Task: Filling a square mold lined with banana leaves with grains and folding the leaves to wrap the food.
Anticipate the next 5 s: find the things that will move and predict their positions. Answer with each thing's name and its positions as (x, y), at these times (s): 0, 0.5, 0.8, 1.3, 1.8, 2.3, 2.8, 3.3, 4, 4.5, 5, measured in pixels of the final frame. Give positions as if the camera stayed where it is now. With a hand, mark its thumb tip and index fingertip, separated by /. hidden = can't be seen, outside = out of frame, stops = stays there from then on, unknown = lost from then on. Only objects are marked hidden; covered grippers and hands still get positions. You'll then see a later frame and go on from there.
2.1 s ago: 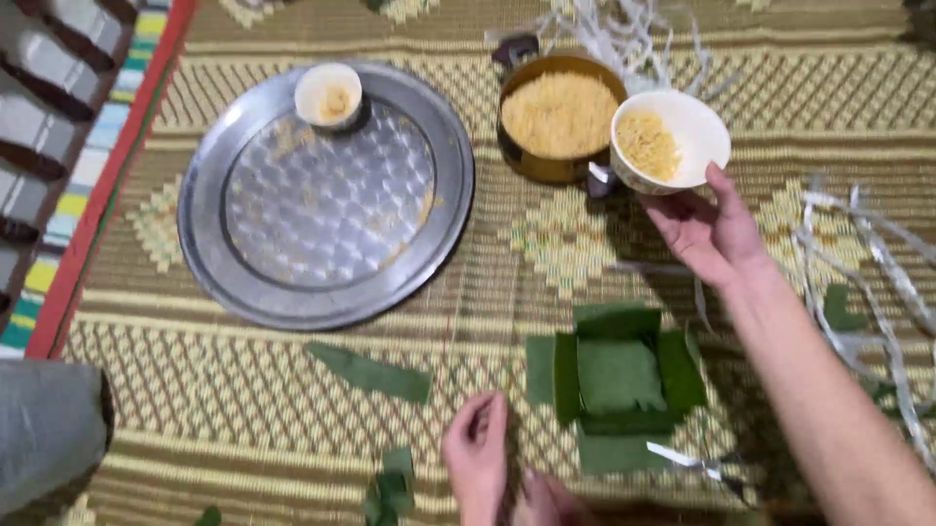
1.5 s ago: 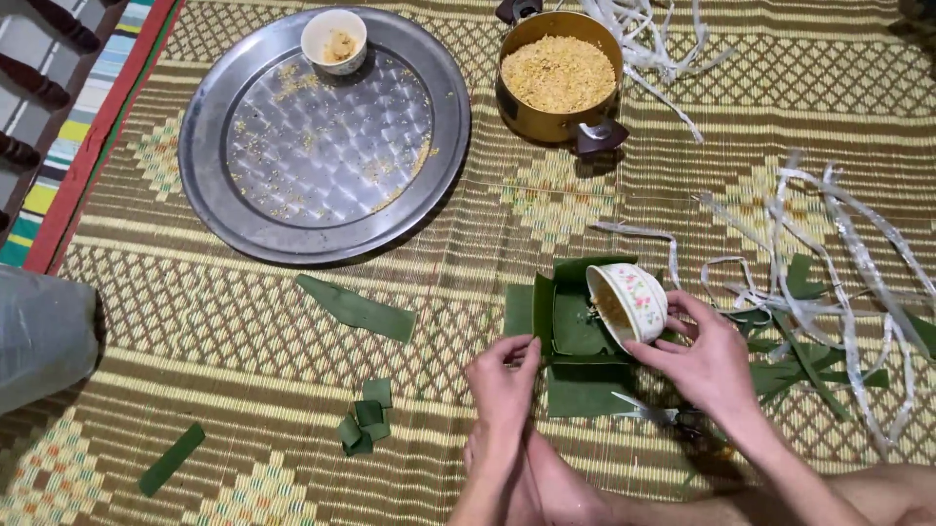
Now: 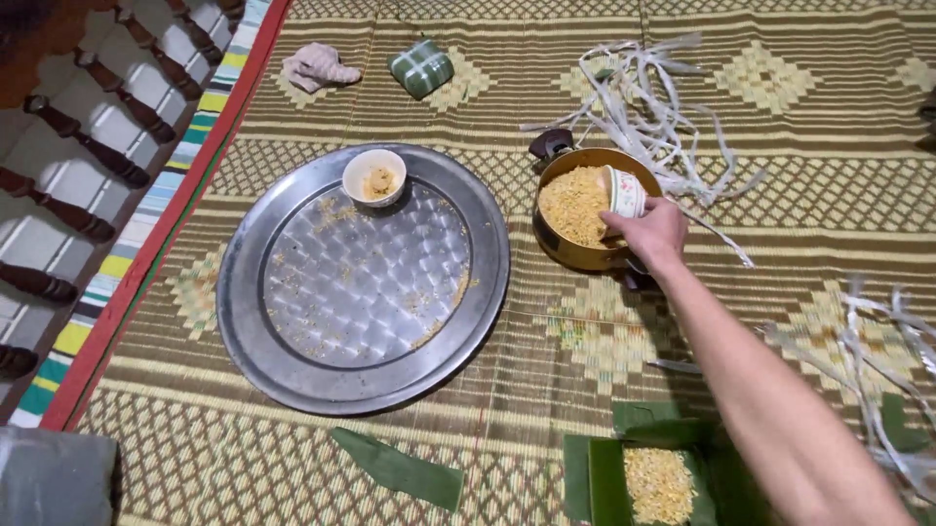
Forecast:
white floral rice bowl: (622, 197) (625, 185) (660, 198) (725, 445) (735, 511) (713, 515) (724, 506) (794, 470) (729, 524) (758, 356) (617, 199)
right hand: (604, 220)/(631, 208) (654, 186)/(641, 213) (688, 220)/(671, 229) (797, 505)/(771, 491) outside/(795, 503) outside outside outside/(835, 501) outside (806, 403)/(801, 374) (616, 226)/(644, 184)

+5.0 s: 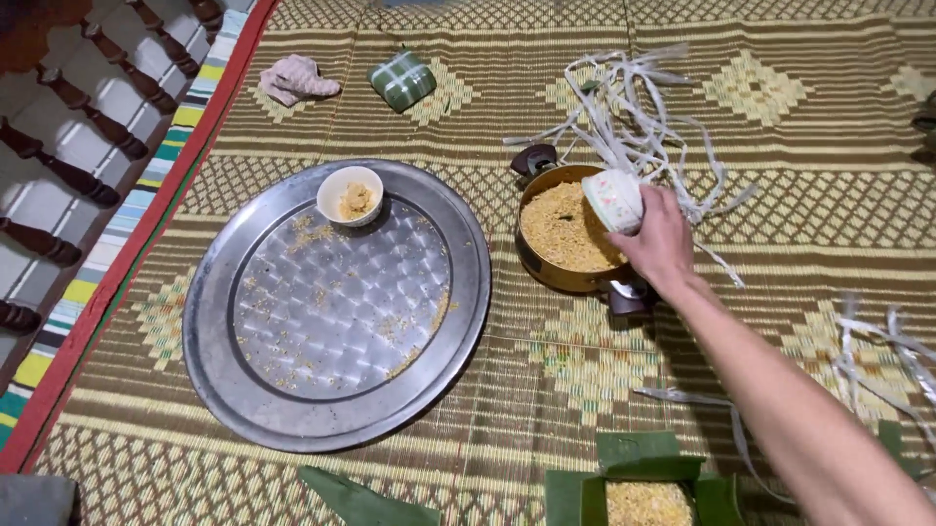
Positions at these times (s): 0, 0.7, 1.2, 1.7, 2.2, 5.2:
white floral rice bowl: (613, 202) (641, 213) (627, 304) (649, 286) (737, 417) hidden
golden two-handled pot of grains: (572, 229) (571, 244) (593, 303) (579, 315) stops
small white cup of bean paste: (350, 196) (350, 196) (350, 196) (350, 196) (350, 196) (334, 179)
left hand: (591, 502)/(584, 501) (591, 319)/(592, 333) (636, 403)/(626, 428) unknown
right hand: (611, 231)/(642, 186) (627, 251)/(670, 210) (608, 330)/(643, 320) (682, 327)/(661, 318) (792, 499)/(762, 452) unknown

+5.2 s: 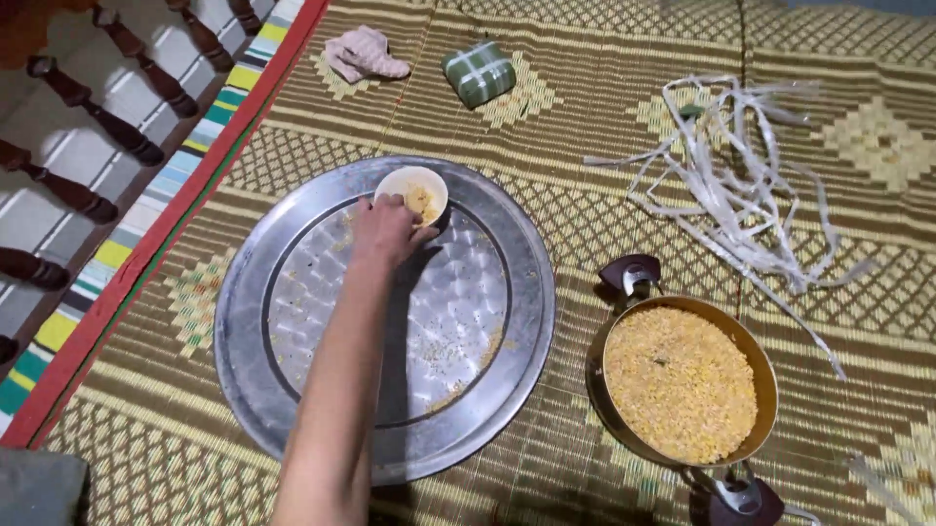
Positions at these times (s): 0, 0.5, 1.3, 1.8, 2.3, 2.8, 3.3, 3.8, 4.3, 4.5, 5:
small white cup of bean paste: (412, 197) (465, 277) (447, 316) stops
left hand: (426, 224)/(417, 220) (476, 320)/(467, 315) outside outside outside outside outside outside outside outside outside

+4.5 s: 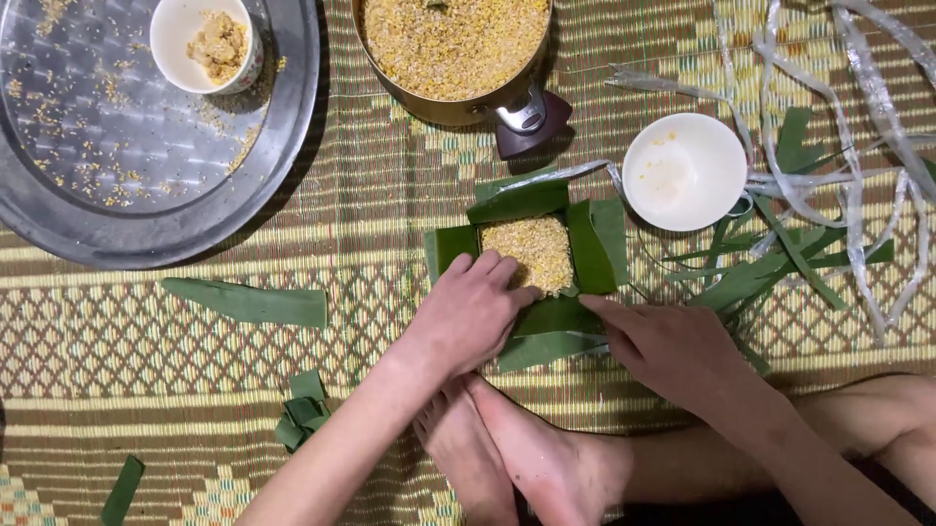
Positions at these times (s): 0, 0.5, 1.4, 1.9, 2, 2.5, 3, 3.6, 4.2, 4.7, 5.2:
left hand: (516, 305)/(533, 296) (519, 286)/(540, 284) (546, 301)/(540, 245) (550, 342)/(549, 291) (546, 342)/(549, 296) (549, 333)/(556, 288) (596, 360)/(566, 297) (585, 336)/(529, 260) (593, 367)/(544, 279) (603, 321)/(546, 249) (608, 346)/(555, 293)
right hand: (612, 324)/(592, 303) (607, 341)/(579, 315) (599, 356)/(582, 314) (601, 365)/(580, 318) (604, 366)/(581, 318) (641, 368)/(620, 324) (654, 363)/(630, 322) (655, 370)/(630, 338) (656, 370)/(628, 339) stops

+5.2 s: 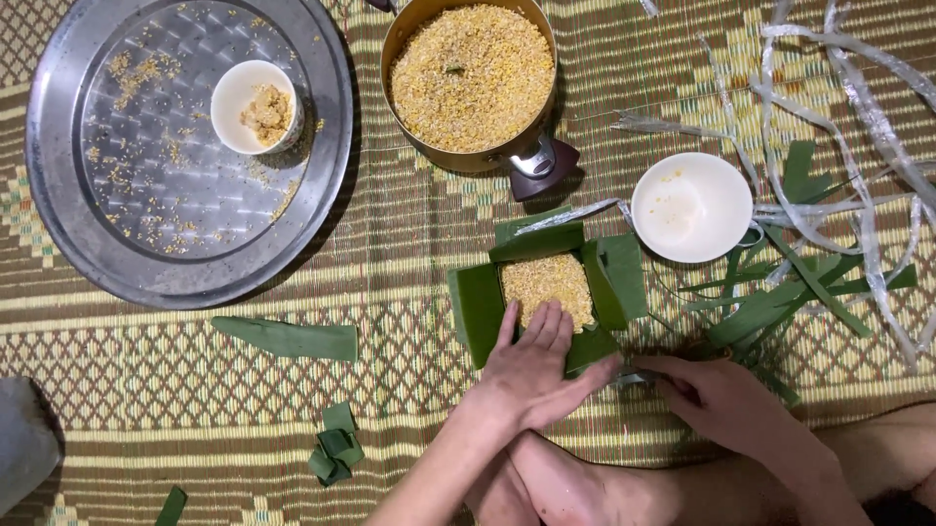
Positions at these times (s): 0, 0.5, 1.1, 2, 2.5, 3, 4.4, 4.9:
left hand: (616, 368)/(569, 321) (624, 345)/(575, 290) (556, 315)/(560, 307) (514, 320)/(531, 269) (538, 311)/(528, 306) (539, 295)/(546, 264) (547, 299)/(536, 305) (523, 327)/(562, 267)
right hand: (666, 395)/(637, 368) (670, 402)/(636, 374) (674, 386)/(650, 356) (661, 383)/(638, 355) (662, 376)/(644, 353) (662, 379)/(644, 353) (660, 367)/(661, 374) (743, 242)/(719, 255)

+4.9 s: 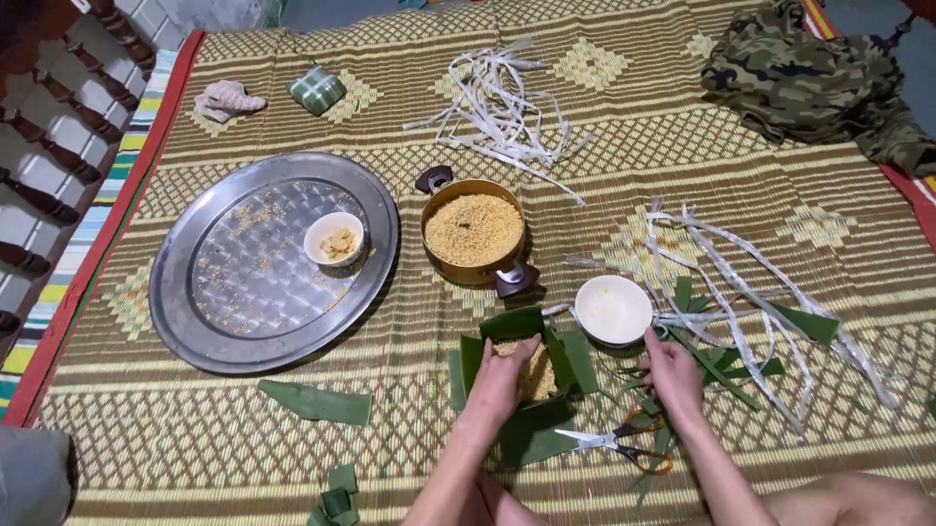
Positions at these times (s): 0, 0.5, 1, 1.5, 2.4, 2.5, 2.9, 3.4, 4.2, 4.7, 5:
white floral rice bowl: (613, 311) (581, 321) (510, 294) (475, 205) (459, 205) (468, 196) (520, 201) (576, 335) (557, 359) (570, 360) (583, 355)
left hand: (508, 382)/(535, 338) (542, 353)/(521, 317) (490, 317)/(487, 301) (506, 341)/(503, 327) (495, 347)/(502, 340) (498, 357)/(487, 325) (515, 362)/(503, 347) (492, 375)/(490, 355) (492, 399)/(500, 362) (494, 422)/(502, 373) (496, 423)/(503, 375)
right hand: (650, 338)/(643, 356) (620, 351)/(615, 381) (586, 313)/(571, 314) (489, 238)/(512, 202) (475, 210)/(487, 229) (488, 200)/(493, 219) (544, 227)/(540, 228) (594, 356)/(611, 334) (560, 398)/(586, 345) (566, 400)/(596, 347) (582, 393)/(616, 346)

